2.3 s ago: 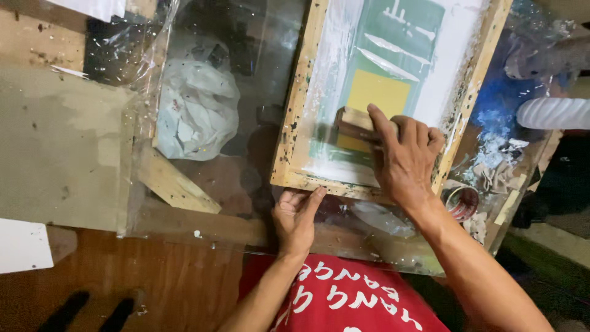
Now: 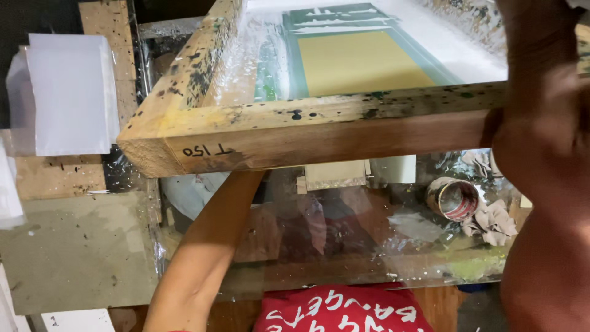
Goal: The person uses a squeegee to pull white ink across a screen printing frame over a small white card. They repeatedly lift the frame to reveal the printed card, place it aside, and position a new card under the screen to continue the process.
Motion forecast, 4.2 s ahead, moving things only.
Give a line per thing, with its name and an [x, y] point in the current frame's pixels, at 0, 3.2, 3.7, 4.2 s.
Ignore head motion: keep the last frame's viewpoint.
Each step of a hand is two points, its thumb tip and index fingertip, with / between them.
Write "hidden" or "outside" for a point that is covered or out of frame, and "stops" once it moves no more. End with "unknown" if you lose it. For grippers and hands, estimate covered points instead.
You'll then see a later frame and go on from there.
wooden squeegee: hidden hidden [499, 10] [492, 31]
wooden screen printing frame: [355, 51] hidden [349, 58] [346, 66]
left hand: [245, 136]/[240, 129] [258, 221]/[235, 201] [305, 178]/[315, 189] [340, 212]/[334, 197]

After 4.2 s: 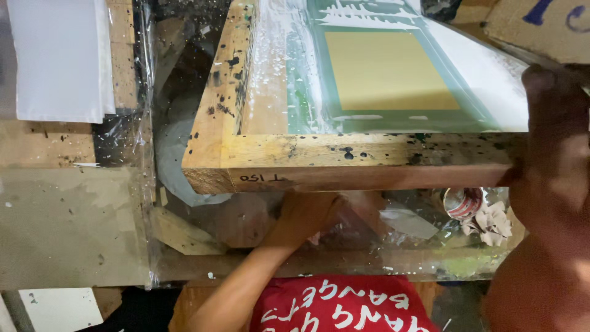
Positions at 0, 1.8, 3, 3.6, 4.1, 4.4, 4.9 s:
wooden squeegee: [549, 30] [533, 52] [528, 61] [389, 141] outside [344, 74] [352, 211]
wooden screen printing frame: [378, 53] [377, 64] [378, 62] [355, 102] [354, 103] [351, 103] [347, 99]
left hand: [343, 205]/[338, 190] [334, 191]/[333, 185] [331, 193]/[335, 182] [315, 265]/[289, 246] [315, 248]/[297, 222] [313, 251]/[301, 236] [313, 245]/[298, 229]
right hand: [535, 119]/[530, 81] [521, 149]/[513, 94] [472, 153]/[479, 117] [416, 156]/[405, 125] [355, 16]/outside [359, 89]/[347, 73] [357, 223]/[353, 201]

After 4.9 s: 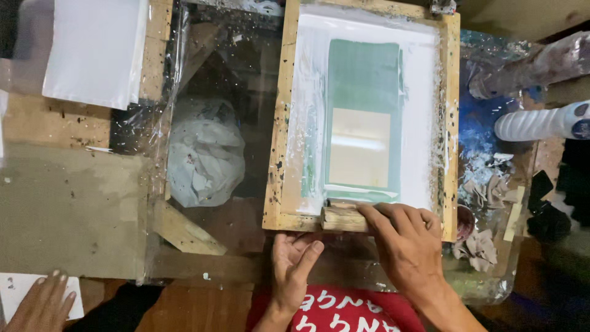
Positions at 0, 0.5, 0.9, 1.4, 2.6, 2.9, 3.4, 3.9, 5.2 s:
wooden squeegee: [361, 218] [374, 76] [356, 183] [355, 149] [361, 92] [402, 162] [488, 105] outside hidden
wooden screen printing frame: [364, 115] [363, 114] [359, 115] [360, 114] [360, 116] [365, 112] [398, 45] [487, 26] [404, 49]
small white card: hidden hidden hidden hidden hidden hidden [358, 155] [358, 155] [202, 177]
left hand: [318, 249]/[304, 232] [317, 241]/[300, 244] [310, 233]/[303, 230] [310, 229]/[300, 222] [315, 239]/[293, 242] [316, 256]/[307, 245] [326, 112]/[305, 132] [320, 104]/[324, 107] [132, 194]/[131, 190]
right hand: [364, 230]/[364, 207] [383, 97]/[371, 71] [371, 199]/[356, 170] [367, 161]/[355, 137] [366, 113]/[360, 81] [421, 173]/[419, 146] [569, 98]/[571, 68] outside [491, 79]/[484, 67]

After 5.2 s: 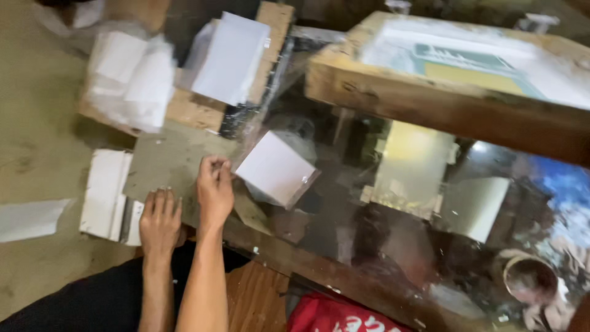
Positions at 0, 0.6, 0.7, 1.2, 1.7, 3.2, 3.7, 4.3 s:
wooden squeegee: hidden [486, 206] [461, 213] [456, 49] [425, 135] [399, 197] [418, 132] [404, 203]
wooden screen printing frame: [466, 78] [453, 139] [445, 142] [432, 154] [431, 143] [426, 139] [428, 140] [423, 145]
small white card: [276, 169] [251, 193] [251, 193] hidden hidden hidden hidden hidden
left hand: [227, 169]/[227, 167] [228, 183]/[228, 174] [228, 176]/[230, 162] [367, 262]/[349, 246] [365, 259]/[352, 253] [356, 238]/[353, 240] stops
right hand: [561, 112]/[552, 99] [515, 239]/[517, 208] [493, 242]/[478, 209] [463, 67]/[457, 48] [437, 150]/[426, 131] [411, 220]/[400, 185] [427, 153]/[419, 121] [415, 219]/[403, 190]

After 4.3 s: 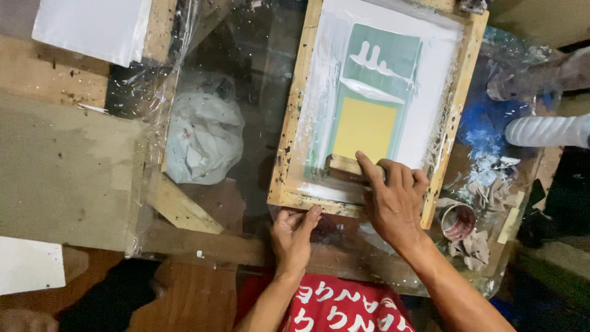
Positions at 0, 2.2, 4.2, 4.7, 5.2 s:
wooden squeegee: [363, 171] hidden [408, 27] [382, 174] [390, 122]
wooden screen printing frame: [376, 103] hidden [387, 100] stops
left hand: [317, 211]/[309, 215] [318, 76]/[317, 73] [326, 234]/[304, 220] [335, 232]/[319, 219] [334, 232]/[316, 226]

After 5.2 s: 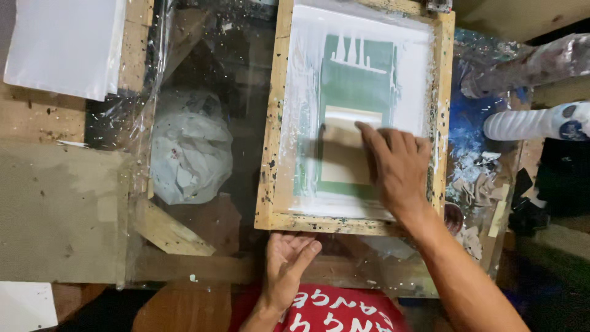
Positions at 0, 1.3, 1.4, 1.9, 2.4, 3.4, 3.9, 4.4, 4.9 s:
wooden squeegee: [358, 138] [354, 89] [352, 121] [344, 133] [346, 155] hidden hidden hidden outside
wooden screen printing frame: [356, 113] [353, 113] [350, 114] [355, 110] [353, 107] [406, 49] [439, 26] [461, 41] [491, 62]
left hand: [316, 250]/[299, 245] [306, 230]/[299, 233] [305, 230]/[298, 228] [309, 227]/[301, 227] [308, 229]/[302, 230] [300, 139]/[306, 144] [260, 87]/[266, 80] [301, 111]/[295, 91] [315, 111]/[319, 111]
right hand: [373, 147]/[364, 125] [359, 113]/[356, 76] [361, 138]/[353, 106] [351, 155]/[344, 125] [361, 171]/[346, 144] [573, 98]/outside outside unknown

